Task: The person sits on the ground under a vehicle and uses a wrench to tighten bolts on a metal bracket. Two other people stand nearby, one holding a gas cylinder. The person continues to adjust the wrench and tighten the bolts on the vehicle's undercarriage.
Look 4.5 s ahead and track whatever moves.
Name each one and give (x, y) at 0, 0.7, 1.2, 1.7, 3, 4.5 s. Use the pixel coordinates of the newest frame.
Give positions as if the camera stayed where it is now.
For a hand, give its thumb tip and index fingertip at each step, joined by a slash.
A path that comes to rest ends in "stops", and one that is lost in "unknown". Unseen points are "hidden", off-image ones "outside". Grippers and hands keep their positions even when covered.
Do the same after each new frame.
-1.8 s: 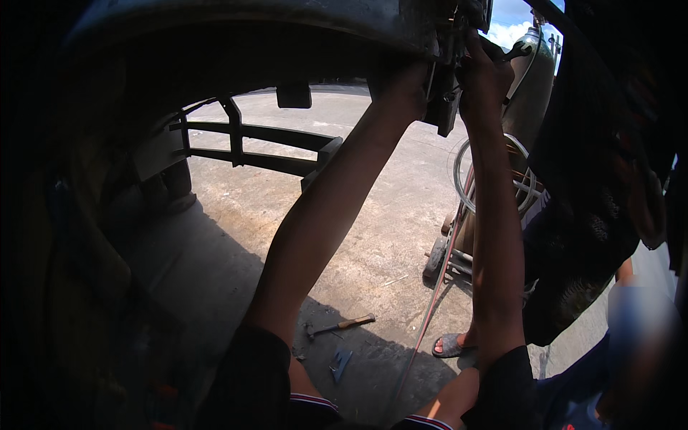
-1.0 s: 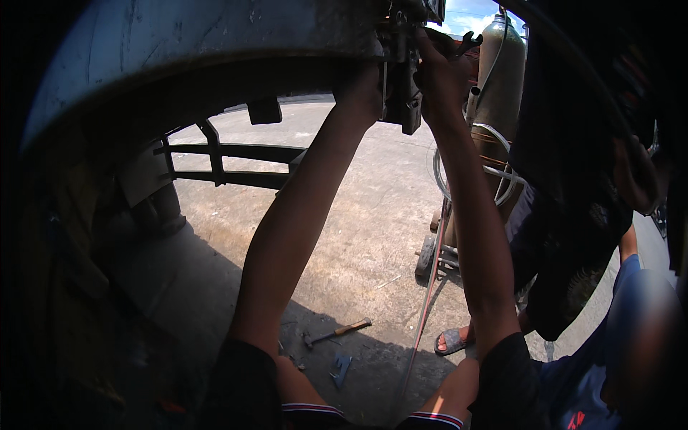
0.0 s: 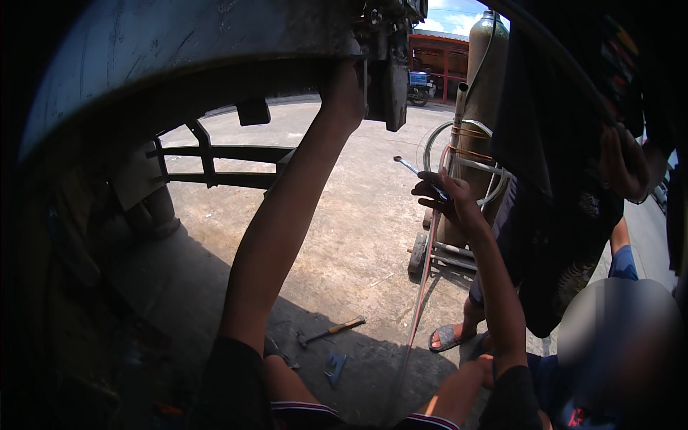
silver combination wrench: (426, 180) (424, 57) (419, 53) (420, 47) (431, 39) (423, 30)
silver combination wrench: (364, 80) (341, 77) (351, 70) (362, 63) stops
left hand: (363, 71)/(366, 65) (368, 65)/(370, 73) (367, 66)/(369, 69) (374, 52)/(377, 77) stops
right hand: (436, 174)/(424, 180) (428, 60)/(419, 57) (424, 65)/(419, 43) (423, 58)/(413, 34) (423, 42)/(415, 34) (416, 33)/(409, 29)

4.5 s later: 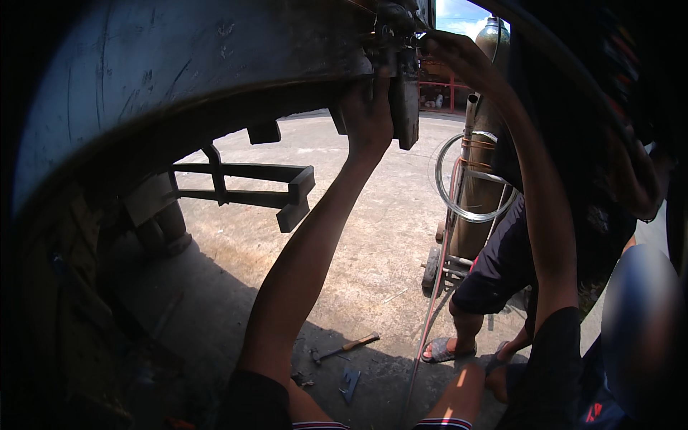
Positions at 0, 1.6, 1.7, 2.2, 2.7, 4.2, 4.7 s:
silver combination wrench: (430, 43) (413, 96) (417, 84) (427, 42) (423, 71) (426, 56) (421, 84)
right hand: (424, 46)/(416, 42) (412, 63)/(399, 73) (420, 64)/(408, 87) (418, 44)/(413, 43) (425, 57)/(418, 82) (419, 49)/(418, 65) (420, 66)/(417, 101)

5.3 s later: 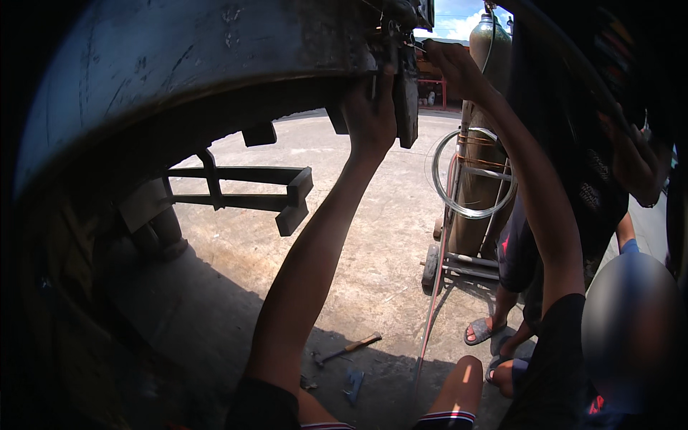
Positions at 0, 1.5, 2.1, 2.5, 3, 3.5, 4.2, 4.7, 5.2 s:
silver combination wrench: (429, 53) (426, 52) (435, 73) (431, 53) (425, 42) (409, 79) (433, 56) (425, 40) (434, 85)
right hand: (426, 47)/(427, 58) (418, 46)/(413, 53) (434, 64)/(436, 99) (420, 51)/(422, 59) (414, 48)/(418, 47) (405, 71)/(394, 104) (430, 55)/(424, 53) (414, 41)/(405, 43) (430, 61)/(413, 92)

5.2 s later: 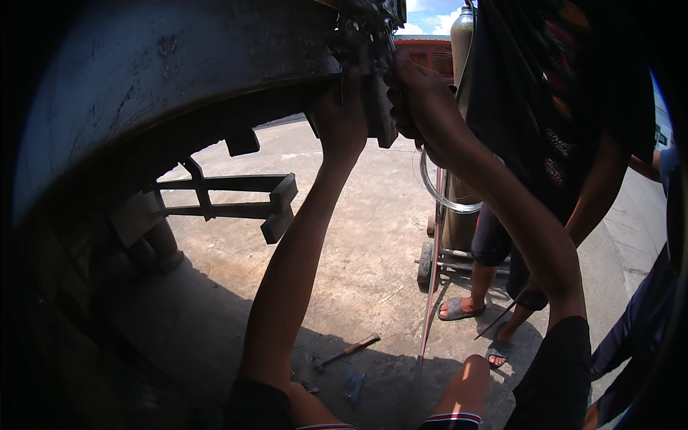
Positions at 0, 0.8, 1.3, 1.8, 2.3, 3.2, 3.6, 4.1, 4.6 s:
silver combination wrench: (403, 82) (391, 36) (401, 69) (393, 34) (394, 60) (399, 59) (402, 44) (392, 48) (392, 51)
right hand: (396, 58)/(382, 91) (386, 39)/(381, 36) (394, 56)/(394, 90) (385, 47)/(380, 29) (386, 64)/(381, 55) (397, 59)/(389, 56) (391, 50)/(390, 42) (390, 57)/(382, 43) (383, 53)/(381, 52)

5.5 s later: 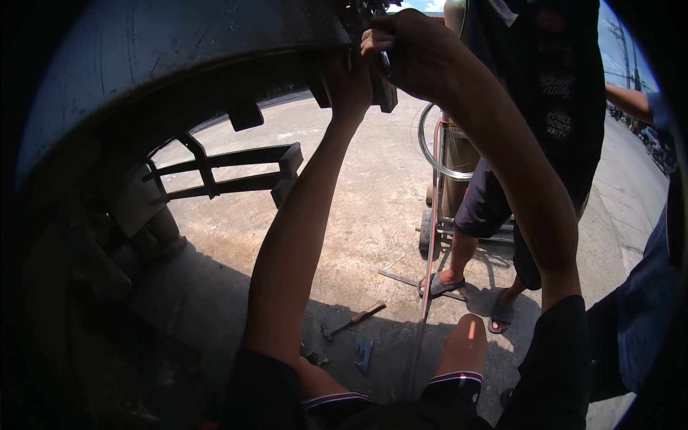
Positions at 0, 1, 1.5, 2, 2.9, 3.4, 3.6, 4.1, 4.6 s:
silver combination wrench: (382, 52) (420, 350) (420, 339) (437, 77) (395, 56) (401, 19) (402, 16) (408, 19) (391, 53)
silver combination wrench: (349, 59) (326, 59) (333, 89) (338, 56) (333, 59) (339, 56) (336, 56) (345, 54) (330, 57)
left hand: (362, 48)/(357, 50) (340, 64)/(338, 66) (340, 60)/(341, 71) (353, 33)/(351, 59) (352, 34)/(345, 53) (360, 34)/(351, 62) (357, 35)/(351, 62) (368, 35)/(358, 65) (350, 34)/(345, 49)
right hand: (368, 15)/(365, 23) (419, 352)/(418, 357) (418, 344)/(418, 345) (443, 75)/(433, 72) (401, 29)/(382, 51) (400, 14)/(392, 12) (398, 18)/(397, 13) (405, 30)/(395, 19) (393, 34)/(380, 57)

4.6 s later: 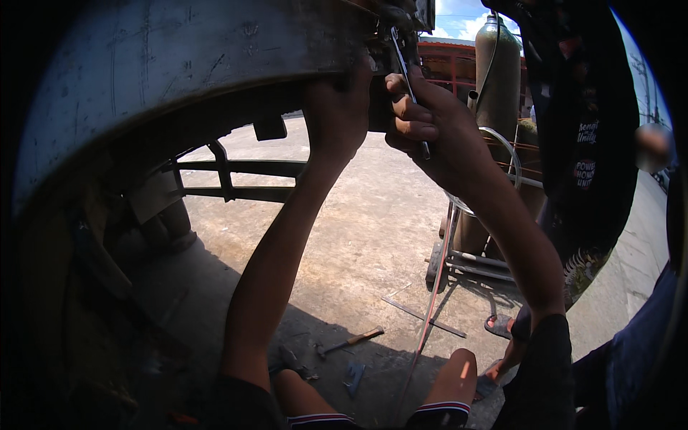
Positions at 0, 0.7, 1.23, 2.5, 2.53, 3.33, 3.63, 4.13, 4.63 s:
silver combination wrench: (409, 86) (428, 75) (414, 61) (415, 69) (413, 73) (414, 56) (426, 55) (422, 57) (414, 67)
left hand: (370, 61)/(364, 76) (377, 62)/(367, 89) (373, 66)/(363, 102) (379, 67)/(370, 88) (378, 66)/(367, 83) (376, 67)/(368, 68) (375, 67)/(368, 80) (381, 67)/(371, 86) (374, 65)/(365, 88)
right hand: (412, 66)/(397, 89) (440, 76)/(428, 82) (418, 67)/(413, 52) (414, 67)/(408, 84) (411, 71)/(403, 91) (424, 56)/(424, 77) (429, 53)/(428, 65) (423, 60)/(425, 67) (419, 66)/(407, 97)

